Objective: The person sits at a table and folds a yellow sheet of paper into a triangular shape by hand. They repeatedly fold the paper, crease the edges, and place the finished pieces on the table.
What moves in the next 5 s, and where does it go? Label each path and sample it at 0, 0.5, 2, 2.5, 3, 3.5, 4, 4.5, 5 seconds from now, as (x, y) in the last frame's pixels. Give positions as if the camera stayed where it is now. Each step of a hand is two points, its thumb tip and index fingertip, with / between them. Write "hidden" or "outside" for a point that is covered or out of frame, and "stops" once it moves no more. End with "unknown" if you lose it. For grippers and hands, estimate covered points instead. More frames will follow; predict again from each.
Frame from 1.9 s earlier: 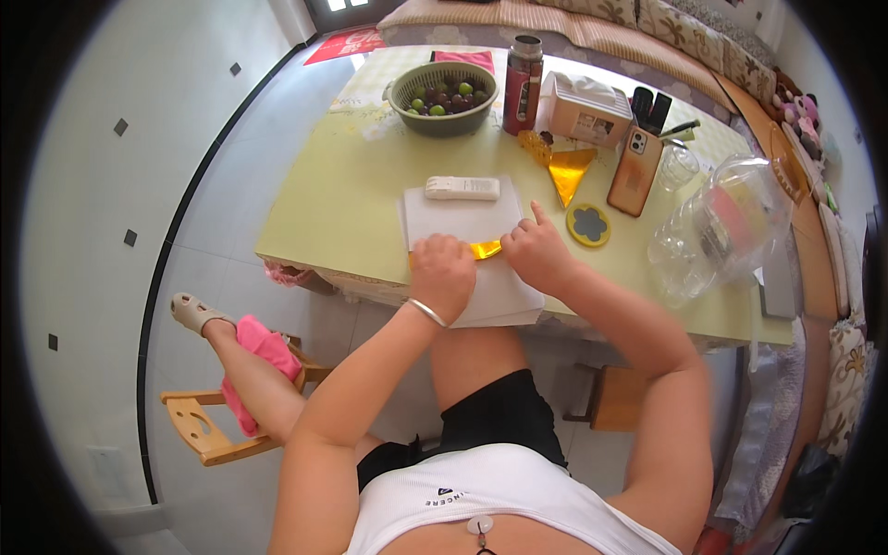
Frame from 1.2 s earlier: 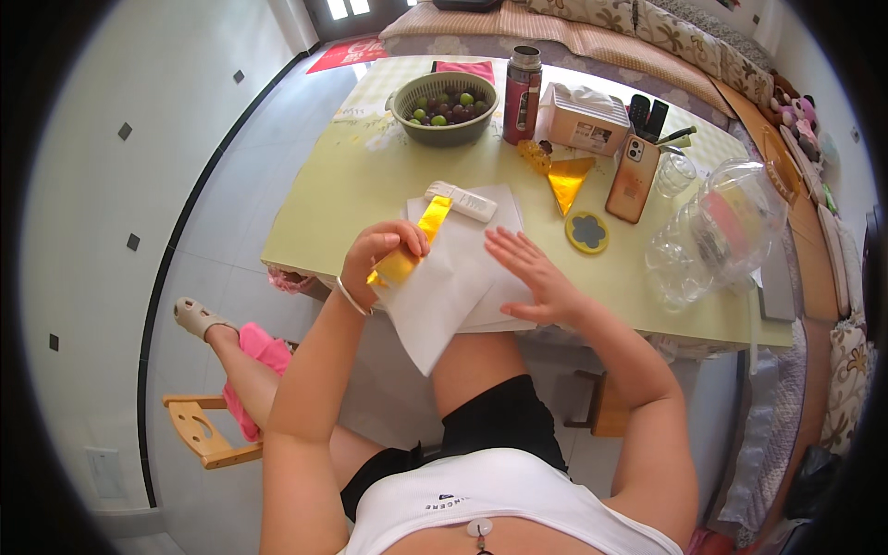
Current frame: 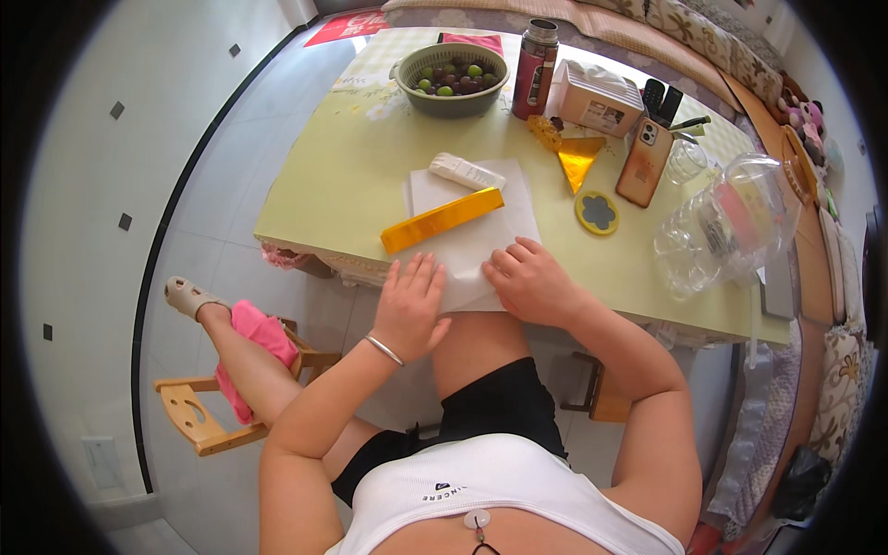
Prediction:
gold foil paper sheet: (458, 250) (472, 255) (487, 275) (478, 254) (484, 269) (482, 268) (471, 249) stops
left hand: (444, 318)/(441, 267) (473, 320)/(473, 268) (485, 307)/(479, 264) (484, 293)/(469, 246) (490, 309)/(485, 259) (493, 313)/(492, 261) (490, 304)/(479, 244) (483, 306)/(476, 243) (450, 287)/(440, 236)
right hand: (503, 288)/(495, 269) (531, 293)/(533, 288) (530, 270)/(540, 271) (523, 238)/(532, 237) (532, 254)/(541, 255) (531, 253)/(543, 253) (495, 285)/(495, 246) (473, 303)/(482, 244) (498, 290)/(505, 242)

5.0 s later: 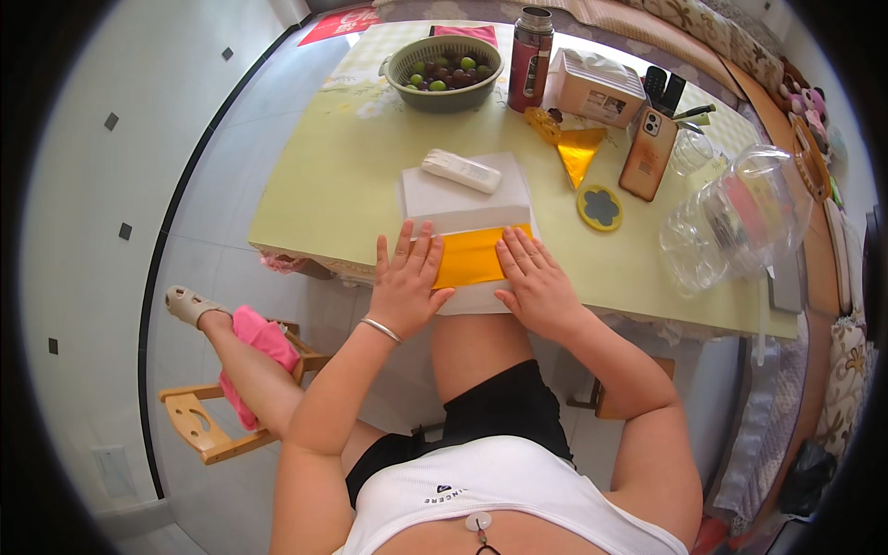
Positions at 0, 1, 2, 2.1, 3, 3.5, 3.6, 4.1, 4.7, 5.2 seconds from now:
gold foil paper sheet: (470, 251) (461, 234) (460, 236) (460, 237) (463, 253) (469, 244) (469, 245) (470, 242) (472, 240) (471, 248)
left hand: (448, 289)/(436, 237) (477, 269)/(468, 267) (471, 261)/(460, 272) (472, 261)/(460, 272) (424, 280)/(428, 272) (443, 260)/(438, 240) (437, 258)/(430, 236) (443, 253)/(433, 228) (444, 258)/(442, 237) (458, 268)/(451, 255)
right hand: (498, 291)/(504, 241) (502, 260)/(505, 248) (476, 307)/(482, 248) (477, 307)/(483, 249) (504, 299)/(483, 270) (477, 269)/(488, 267) (478, 267)/(489, 265) (479, 262)/(480, 249) (477, 265)/(461, 241) (491, 250)/(481, 224)

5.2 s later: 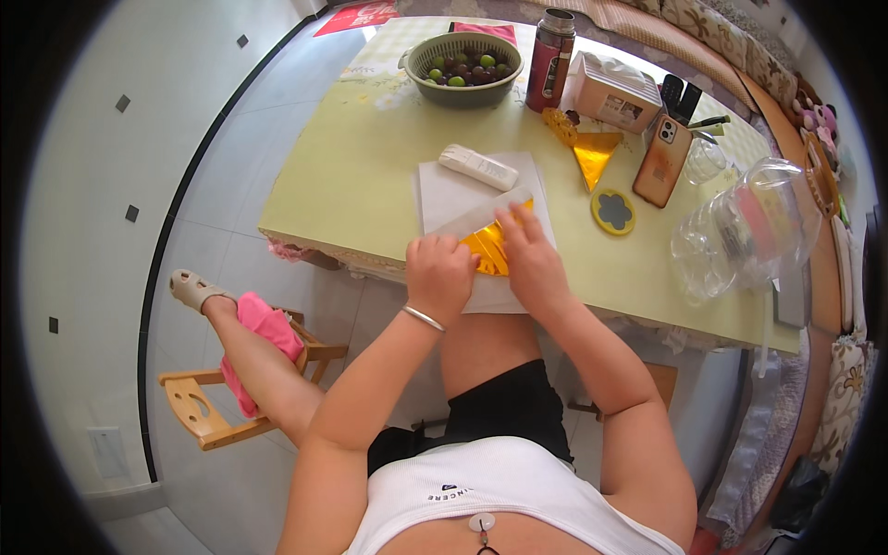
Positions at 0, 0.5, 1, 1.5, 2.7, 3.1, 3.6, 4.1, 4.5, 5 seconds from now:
gold foil paper sheet: (486, 244) (493, 246) (502, 240) (507, 234) (503, 236) (498, 242) (494, 244) (495, 242) (494, 269) (440, 264)
left hand: (471, 263)/(465, 250) (473, 252)/(458, 204) (475, 251)/(495, 217) (486, 253)/(502, 227) (491, 251)/(499, 223) (481, 273)/(481, 240) (509, 315)/(516, 262) (501, 300)/(489, 254) (456, 281)/(458, 265) (389, 293)/(383, 289)
right hand: (506, 247)/(497, 221) (514, 238)/(501, 228) (505, 222)/(512, 172) (516, 214)/(515, 164) (519, 231)/(499, 211) (518, 232)/(502, 208) (516, 256)/(503, 207) (517, 268)/(505, 208) (530, 291)/(519, 238) (488, 264)/(498, 251)

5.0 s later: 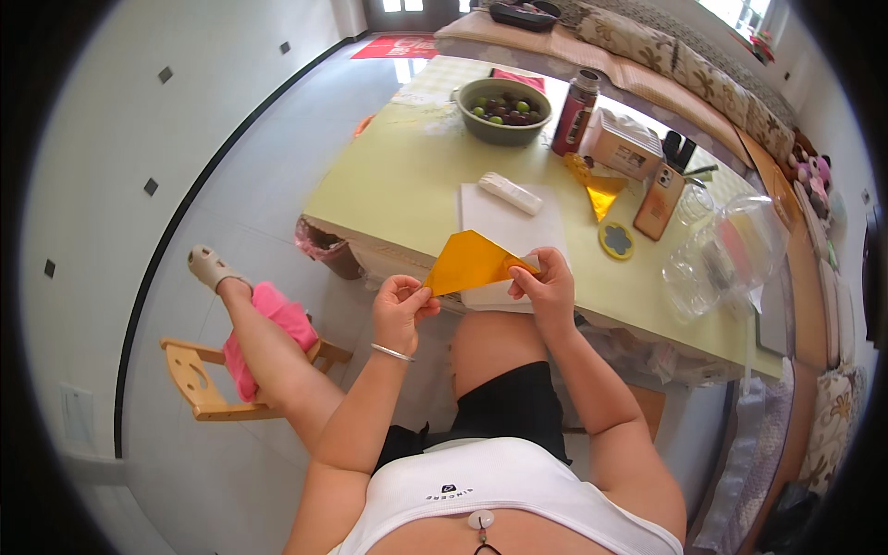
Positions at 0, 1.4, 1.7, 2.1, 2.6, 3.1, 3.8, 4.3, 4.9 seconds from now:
gold foil paper sheet: (473, 265) (365, 320) (368, 322) (388, 311) (470, 269) (572, 196) (601, 191) stops
left hand: (423, 286)/(419, 282) (339, 347)/(337, 340) (343, 347)/(340, 341) (358, 336)/(356, 332) (427, 304)/(427, 299) (536, 230)/(535, 234) (593, 213)/(594, 216) (596, 205)/(592, 210) (491, 307)/(492, 276)
right hand: (514, 268)/(522, 258) (422, 315)/(418, 309) (426, 314)/(423, 312) (443, 304)/(437, 304) (519, 264)/(514, 265) (645, 228)/(629, 229) (631, 247)/(625, 248) (625, 246)/(621, 248) (581, 261)/(586, 257)

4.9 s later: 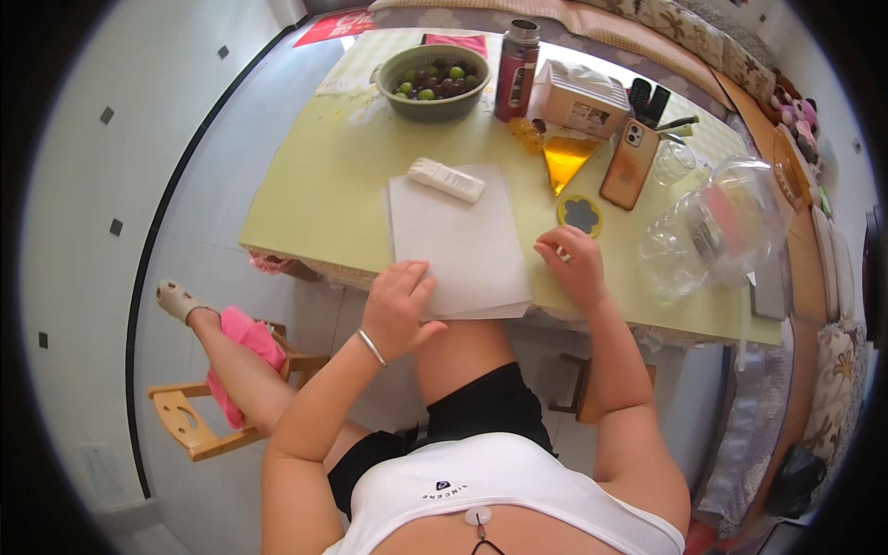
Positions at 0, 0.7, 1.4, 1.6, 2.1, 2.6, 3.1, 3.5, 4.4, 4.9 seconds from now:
gold foil paper sheet: (458, 243) (452, 243) (455, 234) (450, 230) (452, 228) (452, 228) (452, 226) (452, 229) stops
left hand: (439, 314)/(433, 282) (432, 298)/(430, 292) (405, 247)/(396, 226) (403, 245)/(385, 222) (405, 240)/(402, 229) (406, 235)/(408, 218) (456, 300)/(455, 242) (426, 264)/(412, 248) (416, 239)/(401, 214) (401, 235)/(401, 236)
right hand: (539, 247)/(544, 243) (507, 299)/(497, 274) (505, 226)/(506, 228) (499, 214)/(510, 218) (498, 214)/(512, 217) (496, 212)/(511, 215) (454, 277)/(458, 231) (494, 231)/(495, 203) (501, 218)/(502, 196) (507, 211)/(503, 211)

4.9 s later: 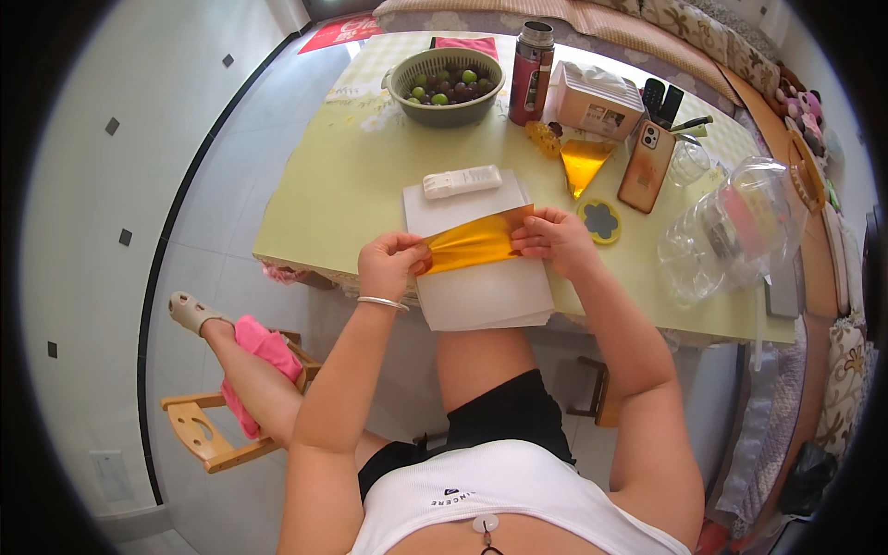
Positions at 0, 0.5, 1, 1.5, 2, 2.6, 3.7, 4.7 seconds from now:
gold foil paper sheet: (473, 241) (477, 250) (478, 254) (478, 255) (473, 258) (468, 259) (469, 250) (479, 242)
left hand: (422, 244)/(422, 245) (423, 256)/(414, 262) (429, 267)/(412, 273) (440, 268)/(474, 252) (416, 305)/(427, 253) (478, 313)/(443, 259) (457, 274)/(448, 258) (466, 253)/(458, 256)
right hand: (528, 217)/(523, 218) (530, 235)/(535, 239) (536, 246)/(538, 248) (507, 262)/(506, 229) (519, 282)/(520, 244) (547, 254)/(536, 234) (512, 268)/(503, 238) (496, 244)/(493, 240)

